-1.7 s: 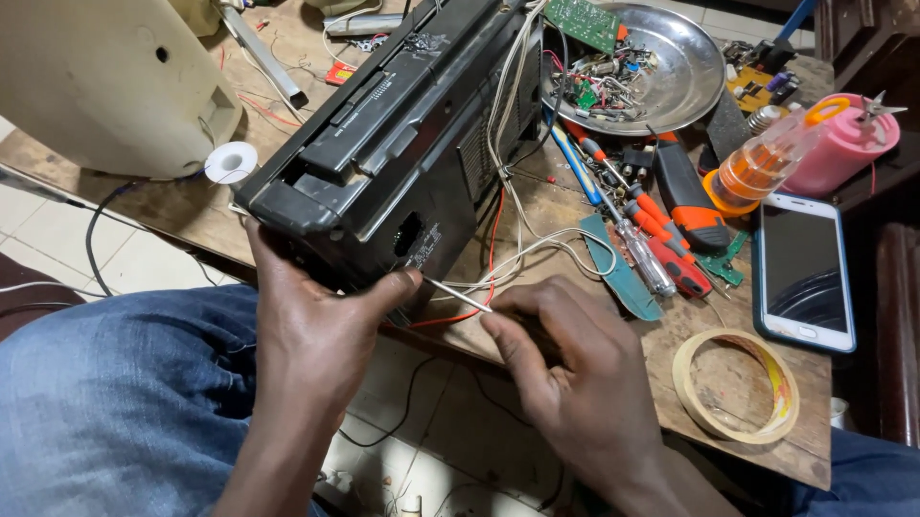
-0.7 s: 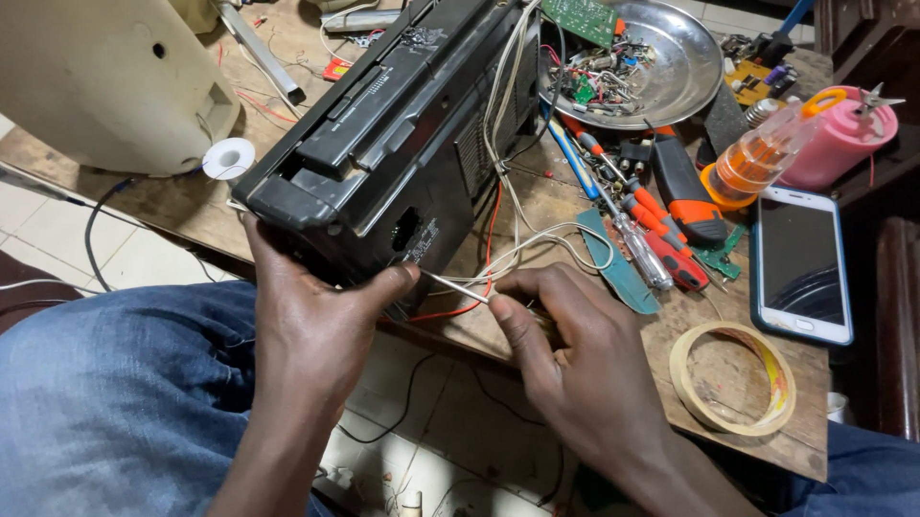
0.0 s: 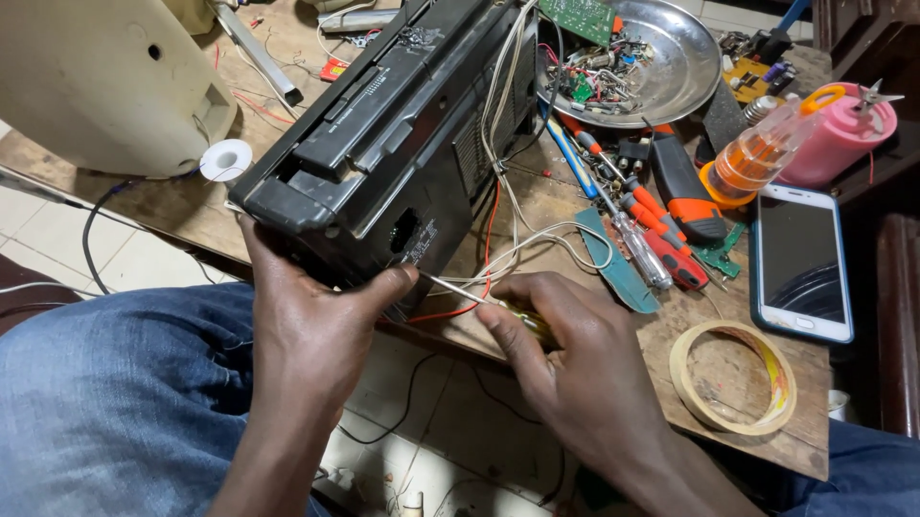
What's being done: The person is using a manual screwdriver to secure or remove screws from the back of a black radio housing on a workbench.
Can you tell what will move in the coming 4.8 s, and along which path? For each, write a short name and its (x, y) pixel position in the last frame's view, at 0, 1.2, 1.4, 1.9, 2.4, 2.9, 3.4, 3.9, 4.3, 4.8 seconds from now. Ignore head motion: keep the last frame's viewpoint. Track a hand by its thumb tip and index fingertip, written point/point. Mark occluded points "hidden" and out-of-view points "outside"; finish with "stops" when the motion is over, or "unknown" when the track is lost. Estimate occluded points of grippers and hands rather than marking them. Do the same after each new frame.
yellow-handled screwdriver: (496, 304) hidden hidden (831, 187) (825, 187) (835, 186) (809, 187) (774, 188) (731, 184) (690, 228)
left hand: (414, 270)/(283, 169) (407, 270)/(289, 182) (409, 268)/(288, 174) (408, 268)/(289, 174) (408, 270)/(286, 170) (406, 269)/(289, 181) (405, 273)/(295, 192) stops
right hand: (485, 312)/(495, 302) (824, 306)/(790, 288) (807, 236)/(823, 238) (743, 209)/(849, 214) (730, 210)/(859, 212) (749, 216)/(860, 218) (878, 163)/(840, 206) (726, 188)/(761, 206) (708, 203)/(741, 205) (645, 275)/(701, 261)

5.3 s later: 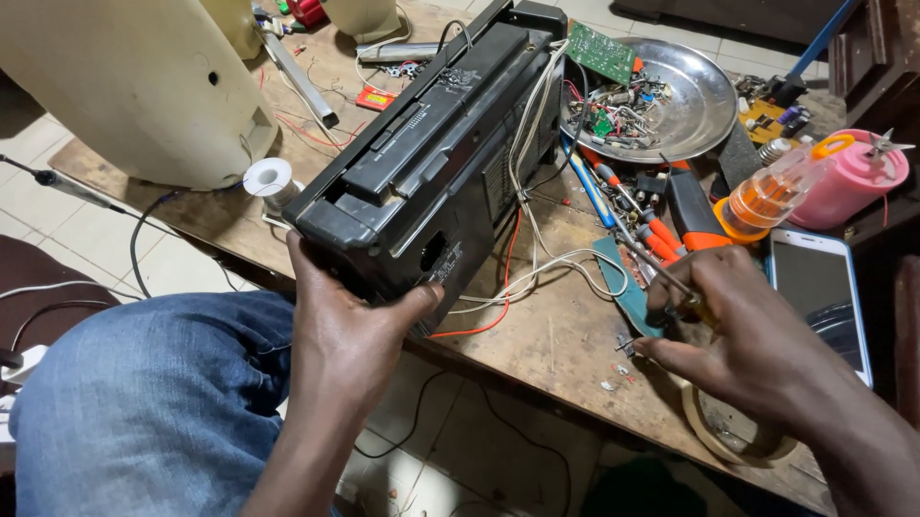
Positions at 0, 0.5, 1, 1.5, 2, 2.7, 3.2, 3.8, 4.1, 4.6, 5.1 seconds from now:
yellow-handled screwdriver: (676, 283) (679, 284) (681, 277) (673, 312) (641, 325) (637, 311) (609, 317) (592, 317) (583, 313) (578, 319) (642, 285)
left hand: (436, 290)/(346, 216) (435, 290)/(344, 215) (436, 289)/(345, 215) (433, 291)/(345, 215) (436, 289)/(345, 215) (436, 289)/(344, 214) (437, 290)/(346, 213) (437, 289)/(341, 210) (437, 289)/(342, 212) (439, 290)/(339, 207) (440, 288)/(336, 200)
right hand: (643, 354)/(654, 313) (638, 334)/(663, 317) (656, 304)/(680, 306) (638, 341)/(664, 337) (651, 355)/(634, 340) (617, 328)/(661, 334) (617, 332)/(639, 335) (627, 334)/(642, 341) (623, 340)/(630, 340) (628, 340)/(630, 344) (638, 306)/(659, 311)

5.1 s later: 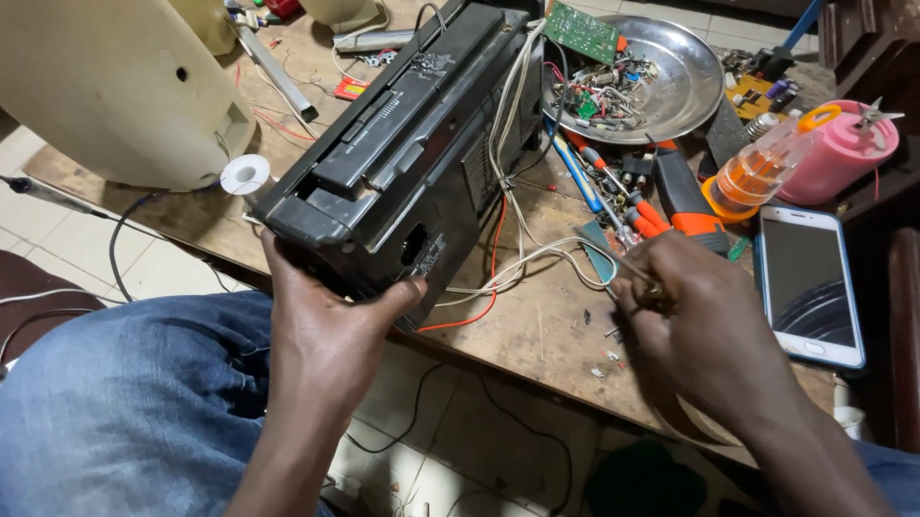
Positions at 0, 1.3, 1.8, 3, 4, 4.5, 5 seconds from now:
yellow-handled screwdriver: (630, 270) (559, 332) (547, 319) (672, 241) (631, 248) (605, 274) (604, 274)
left hand: (421, 282)/(310, 195) (419, 282)/(320, 205) (417, 283)/(320, 209) stops
right hand: (627, 292)/(648, 296) (562, 371)/(558, 338) (571, 351)/(583, 351) (604, 300)/(659, 301) (590, 292)/(641, 308) (584, 296)/(622, 312) (578, 296)/(603, 310)

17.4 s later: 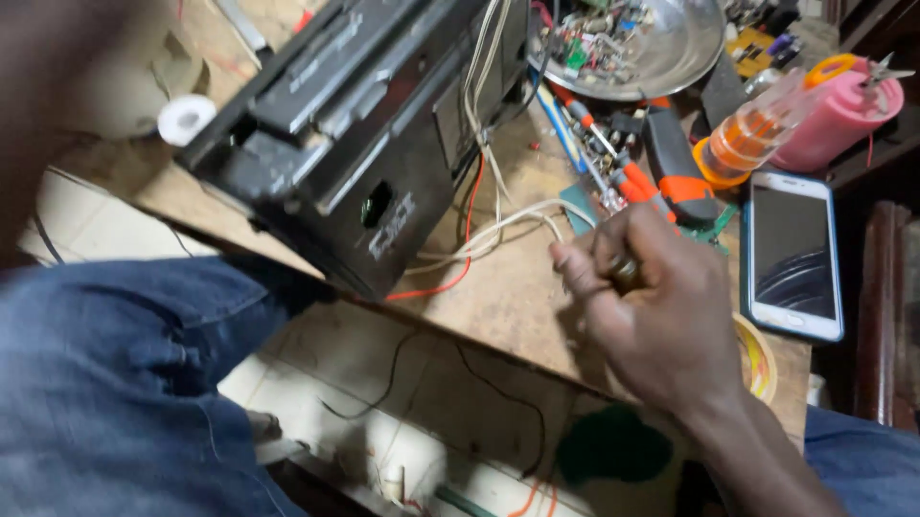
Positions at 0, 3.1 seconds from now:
yellow-handled screwdriver: (624, 269) (445, 243)
right hand: (564, 251)/(616, 280) (446, 257)/(449, 253)

